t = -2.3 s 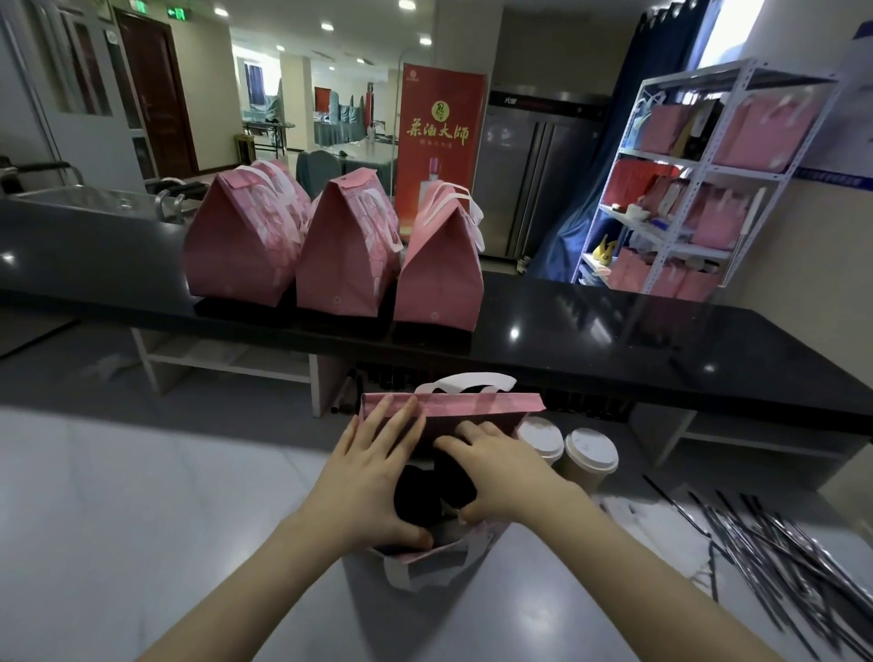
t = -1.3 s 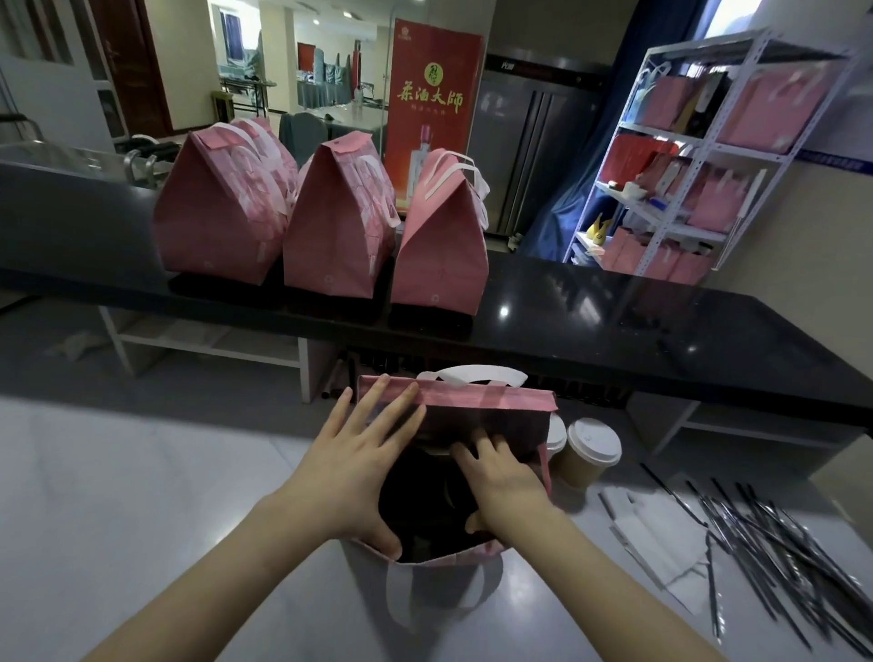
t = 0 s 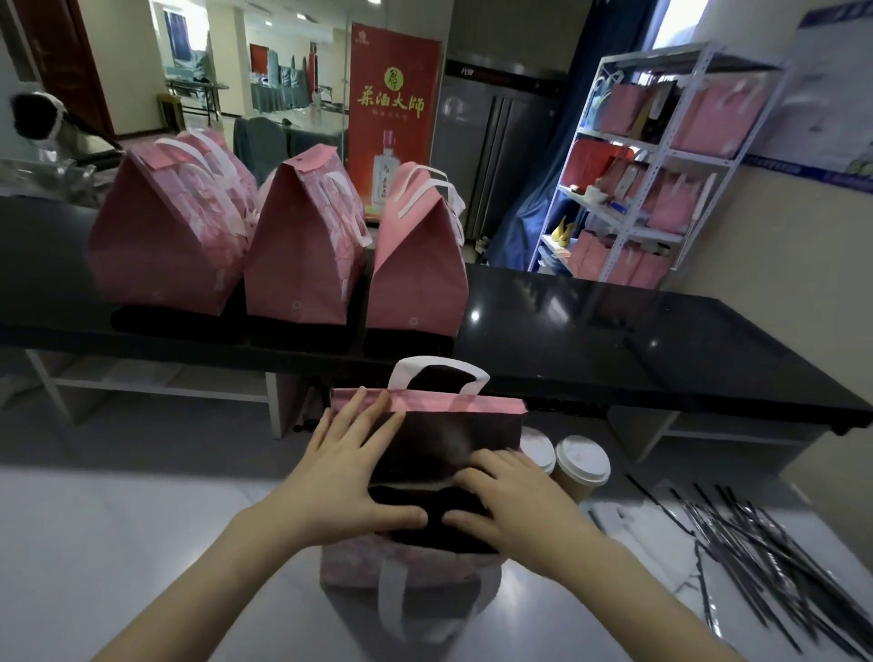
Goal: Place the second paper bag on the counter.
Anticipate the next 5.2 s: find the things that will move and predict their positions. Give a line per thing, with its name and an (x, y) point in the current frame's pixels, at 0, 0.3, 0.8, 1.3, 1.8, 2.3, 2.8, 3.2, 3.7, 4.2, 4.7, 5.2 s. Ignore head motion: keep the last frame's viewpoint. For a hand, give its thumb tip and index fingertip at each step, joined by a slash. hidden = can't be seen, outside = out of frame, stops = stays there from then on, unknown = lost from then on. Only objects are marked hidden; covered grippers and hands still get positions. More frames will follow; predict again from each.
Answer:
pink patterned bag with white handles: (420, 498) (425, 501) (409, 486) (409, 486) (409, 486) (409, 486) (409, 486) (409, 486) (409, 486) (414, 501) (400, 499) (317, 492)
white paper napkin: (652, 543) (652, 543) (652, 543) (652, 543) (650, 556) (657, 567) (657, 549) (653, 527) (582, 416) (432, 454) (431, 471) (437, 464)
left hand: (426, 514)/(405, 395) (420, 506)/(413, 399) (534, 474)/(530, 455) (656, 539)/(644, 516) (644, 548)/(633, 519) (635, 509)/(640, 517) (648, 539)/(659, 518) (646, 508)/(667, 484) (561, 415)/(568, 381) (415, 503)/(400, 392) (423, 463)/(407, 384) (670, 473)/(666, 470)
right hand: (442, 510)/(446, 473) (526, 509)/(530, 489) (583, 478)/(587, 463) (699, 542)/(686, 516) (662, 550)/(654, 517) (682, 560)/(678, 550) (679, 545)/(667, 515) (675, 530)/(668, 490) (606, 428)/(614, 392) (454, 448)/(425, 430) (449, 458)/(435, 423) (688, 478)/(681, 474)

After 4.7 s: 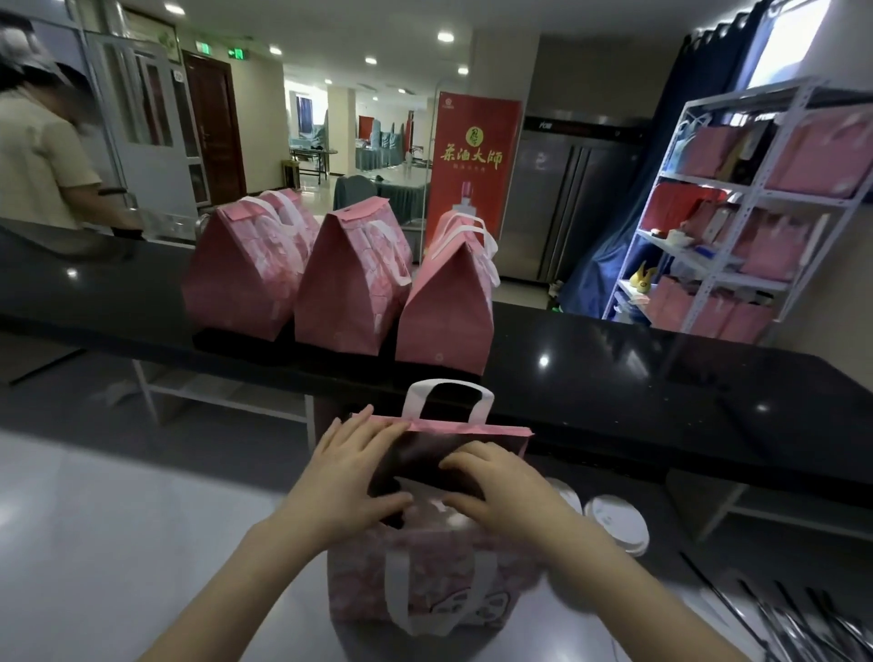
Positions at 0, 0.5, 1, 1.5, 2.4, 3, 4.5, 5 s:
pink patterned bag with white handles: (426, 539) (351, 519) (351, 519) (351, 519) (351, 519) (401, 535) (423, 517) (418, 534)
wrapped black straw: hidden hidden (862, 649) outside (825, 601) (471, 401) hidden hidden
left hand: (413, 495)/(409, 414) (703, 551)/(700, 547) outside/(837, 660) outside (811, 591)/(811, 584) (406, 461)/(408, 406) (392, 451)/(385, 390) (368, 454)/(379, 438)
right hand: (442, 494)/(436, 457) (736, 563)/(730, 558) outside outside (840, 620)/(813, 585) (518, 424)/(500, 409) (506, 474)/(479, 418) (491, 461)/(496, 443)

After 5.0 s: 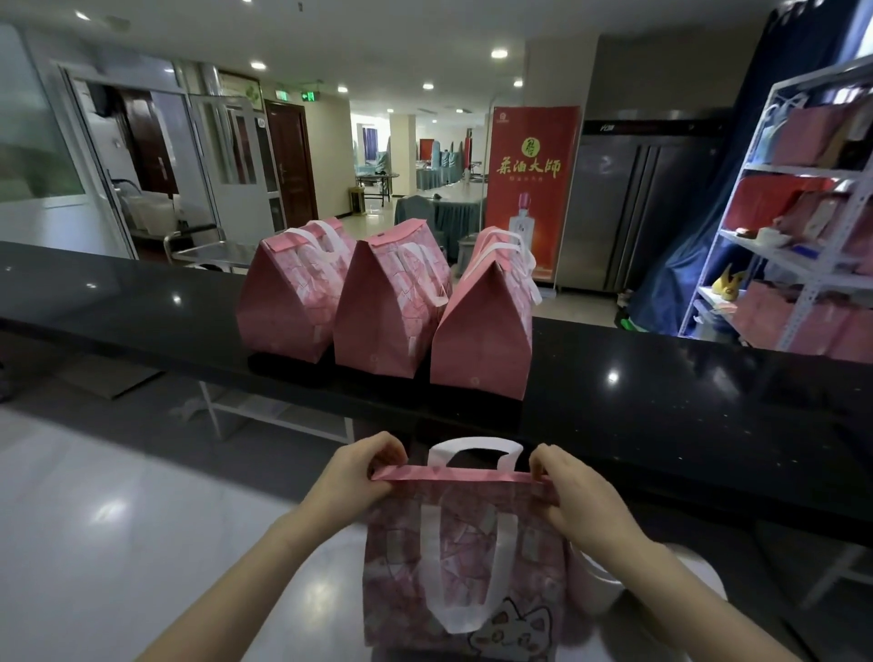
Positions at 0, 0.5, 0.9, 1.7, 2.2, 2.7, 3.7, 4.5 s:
pink patterned bag with white handles: (467, 562) (469, 569) (470, 573) (469, 581) (470, 578) (469, 581) (458, 572) (462, 596)
left hand: (395, 484)/(405, 468) (394, 522)/(405, 482) (374, 510)/(394, 508) (402, 523)/(398, 503) (460, 525)/(459, 488) (459, 510)/(455, 502) (375, 521)/(367, 518) (419, 630)/(405, 593)
right hand: (526, 498)/(530, 479) (543, 509)/(532, 490) (552, 520)/(547, 512) (553, 514)/(542, 505) (498, 515)/(499, 488) (502, 496)/(498, 494) (530, 488)/(525, 488) (479, 650)/(490, 595)

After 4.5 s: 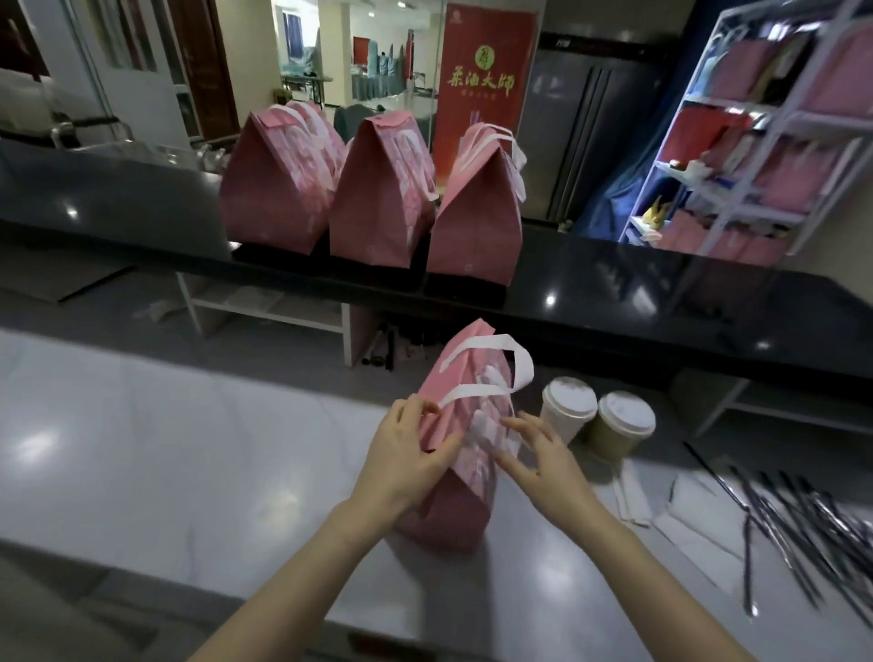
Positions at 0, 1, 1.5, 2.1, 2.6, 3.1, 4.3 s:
pink patterned bag with white handles: (461, 440) (410, 456) (175, 367) outside (80, 174) (169, 177) (197, 171)
left hand: (455, 435)/(440, 414) (373, 551)/(355, 460) (79, 476)/(4, 371) outside outside (114, 192)/(92, 131) outside
right hand: (495, 452)/(498, 419) (451, 538)/(453, 463) (207, 449)/(185, 346) outside (65, 203)/(51, 124) (161, 200)/(152, 139) outside

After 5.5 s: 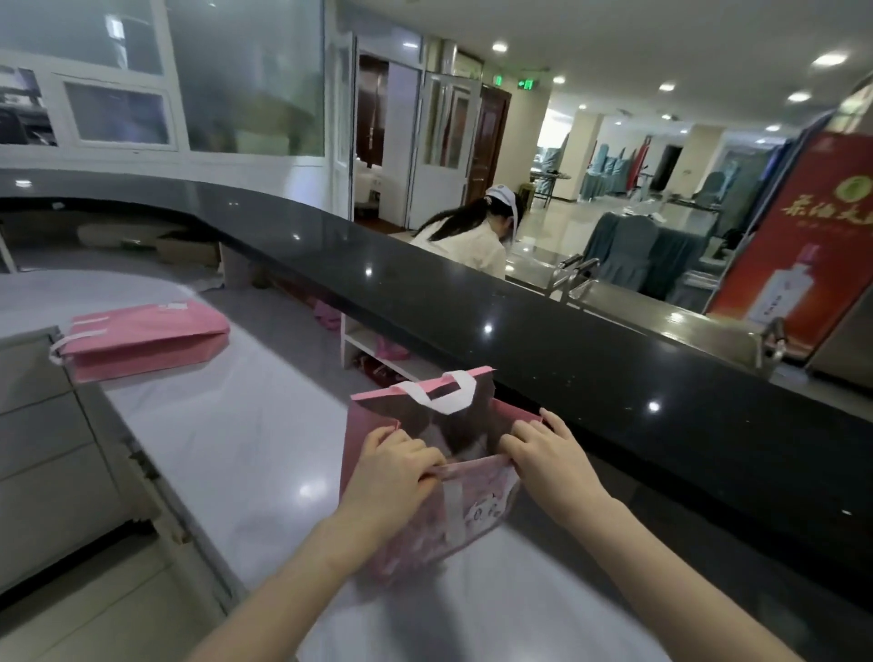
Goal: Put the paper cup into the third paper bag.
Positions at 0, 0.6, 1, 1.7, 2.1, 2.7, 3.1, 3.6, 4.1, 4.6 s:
pink patterned bag with white handles: (436, 480) outside hidden hidden hidden hidden hidden hidden hidden hidden
left hand: (439, 466)/(446, 464) outside unknown
right hand: (519, 468)/(501, 456) outside unknown

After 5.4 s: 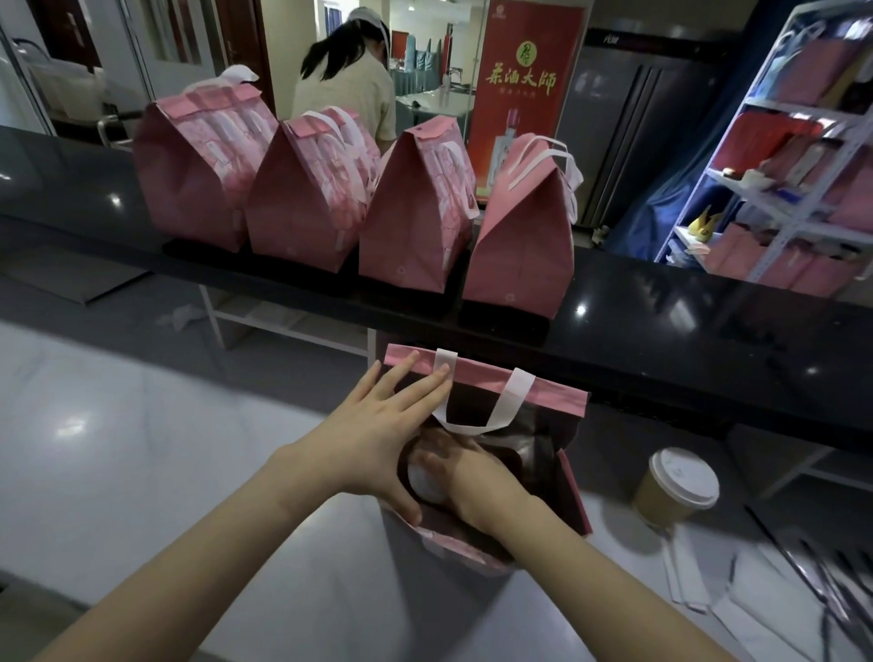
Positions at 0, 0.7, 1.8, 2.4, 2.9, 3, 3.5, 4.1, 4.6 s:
pink patterned bag with white handles: (484, 461) (490, 462) (511, 471) (525, 464) (522, 470) (520, 469) (515, 480) (502, 473) (520, 488)
white paper cup with lid: (427, 478) hidden (486, 471) stops
brown paper cup with white lid: (674, 490) (674, 490) (674, 490) (666, 486) (669, 489) (675, 462) (595, 414) (526, 461) (566, 488)
left hand: (424, 516)/(453, 370) (435, 476)/(467, 364) (541, 484)/(555, 404) (546, 481)/(553, 397) (548, 493)/(545, 400) (547, 496)/(540, 398) (551, 505)/(537, 388) (523, 526)/(506, 394) (495, 555)/(547, 423)
right hand: (426, 492)/(405, 445) (444, 480)/(414, 452) (599, 496)/(595, 452) (664, 482)/(673, 441) (672, 516)/(677, 454) (681, 496)/(690, 428) (605, 458)/(592, 357) (534, 495)/(502, 425) (570, 531)/(548, 449)

